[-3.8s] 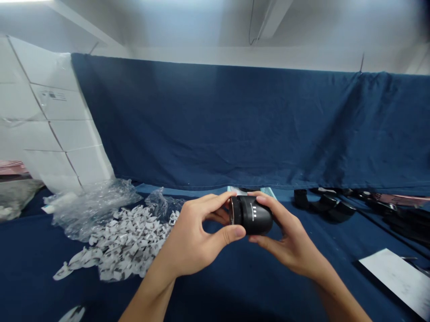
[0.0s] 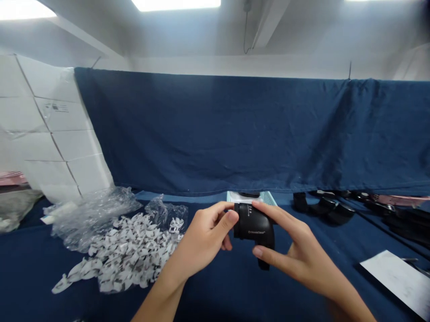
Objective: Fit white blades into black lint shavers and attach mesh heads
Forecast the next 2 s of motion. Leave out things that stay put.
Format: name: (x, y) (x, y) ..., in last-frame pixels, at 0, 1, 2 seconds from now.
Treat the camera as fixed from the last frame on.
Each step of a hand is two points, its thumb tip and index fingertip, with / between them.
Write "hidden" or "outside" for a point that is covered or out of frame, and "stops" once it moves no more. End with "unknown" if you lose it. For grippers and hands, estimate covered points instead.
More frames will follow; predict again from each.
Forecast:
black lint shaver: (258, 229) (284, 259) (275, 224)
left hand: (239, 218)/(238, 200) (259, 267)/(256, 224) (94, 316)/(91, 294)
right hand: (257, 247)/(255, 203) (280, 278)/(276, 220) (280, 200)/(260, 207)

